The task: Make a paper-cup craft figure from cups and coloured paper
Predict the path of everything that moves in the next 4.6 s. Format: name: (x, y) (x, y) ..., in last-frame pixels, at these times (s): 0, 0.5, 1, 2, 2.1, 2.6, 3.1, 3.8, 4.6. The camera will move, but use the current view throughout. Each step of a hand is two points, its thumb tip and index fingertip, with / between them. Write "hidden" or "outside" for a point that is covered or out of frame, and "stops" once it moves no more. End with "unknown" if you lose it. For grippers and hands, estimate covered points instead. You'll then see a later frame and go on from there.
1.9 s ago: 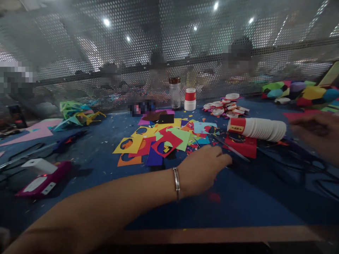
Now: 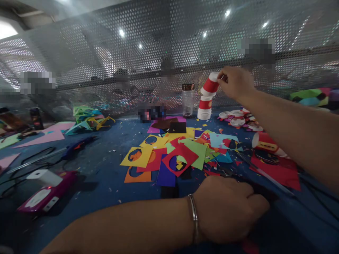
red and white paper cup: (211, 85) (215, 144) (202, 137) (198, 136) (200, 137) (208, 138) (214, 141) stops
dark-handled scissors: (260, 188) (260, 188) (260, 184) (261, 174) (259, 170) (247, 165) (244, 167) (241, 166) (240, 165)
left hand: (254, 212)/(250, 208) (221, 157)/(205, 127) (213, 144)/(195, 131) (198, 135)/(191, 134) (201, 137)/(193, 134) (214, 147)/(201, 129) (219, 151)/(206, 134) (215, 151)/(203, 133) (217, 154)/(202, 141)
right hand: (218, 81)/(218, 80) (230, 138)/(224, 140) (234, 175)/(237, 177) (241, 166)/(247, 172) (243, 161)/(247, 169) (237, 153)/(241, 156) (232, 154)/(235, 159) (230, 154)/(235, 163) (226, 152)/(231, 161)

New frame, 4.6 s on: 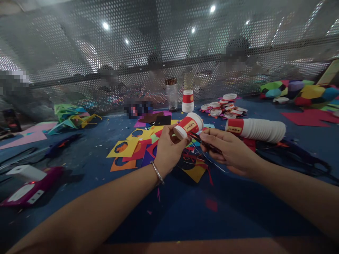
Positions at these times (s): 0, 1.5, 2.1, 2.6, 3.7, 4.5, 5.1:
red and white paper cup: (189, 126) (197, 125) (198, 125) stops
left hand: (191, 137)/(180, 128) (190, 131)/(188, 131) (195, 132)/(194, 133) (194, 132)/(188, 119) (196, 133)/(188, 121) (196, 132)/(189, 122) (196, 134)/(186, 126)
right hand: (196, 134)/(201, 142) (195, 133)/(203, 144) (196, 134)/(207, 146) (196, 132)/(201, 143) (200, 132)/(204, 145) (202, 133)/(204, 144) (197, 136)/(206, 147)

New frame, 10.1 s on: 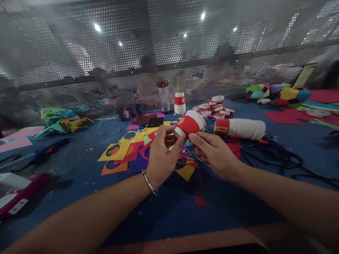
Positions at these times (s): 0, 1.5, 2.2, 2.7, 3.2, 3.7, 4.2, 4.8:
left hand: (188, 136)/(179, 131) (189, 135)/(176, 128) (191, 138)/(180, 130) (183, 130)/(179, 127) (184, 131)/(178, 128) (183, 131)/(174, 124) (186, 135)/(178, 130) (183, 127)/(178, 125)

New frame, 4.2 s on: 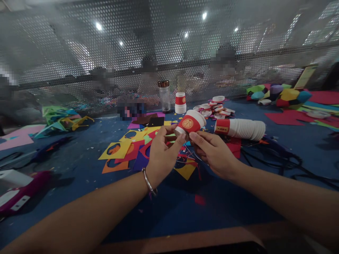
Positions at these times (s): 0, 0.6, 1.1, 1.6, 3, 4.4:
red and white paper cup: (190, 123) (191, 121) (191, 123) (190, 123) (190, 122) (188, 134)
left hand: (187, 134)/(178, 129) (184, 126)/(179, 125) (187, 130)/(180, 128) (188, 133)/(180, 128) (188, 135)/(176, 130) (186, 135)/(173, 126)

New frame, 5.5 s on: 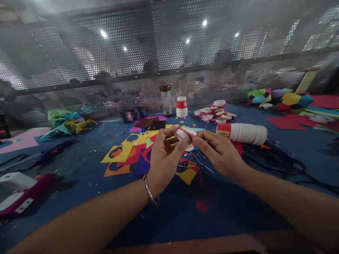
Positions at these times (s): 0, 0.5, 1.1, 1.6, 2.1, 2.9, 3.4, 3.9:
dark-handled scissors: hidden hidden hidden hidden hidden (201, 135) (196, 139) (209, 126)
round paper cup base: (182, 135) (179, 134) (179, 135) (183, 138) (184, 139) (167, 136) (171, 136) (178, 160)
left hand: (189, 137)/(180, 131) (189, 138)/(172, 129) (187, 138)/(172, 131) (194, 143)/(178, 134) (194, 145)/(179, 136) (164, 127)/(168, 133) (167, 128)/(172, 133) (185, 145)/(177, 162)
right hand: (193, 139)/(198, 150) (190, 139)/(197, 150) (190, 140)/(195, 149) (191, 139)/(195, 148) (192, 135)/(200, 148) (187, 139)/(201, 138) (191, 144)/(196, 140) (201, 129)/(206, 129)

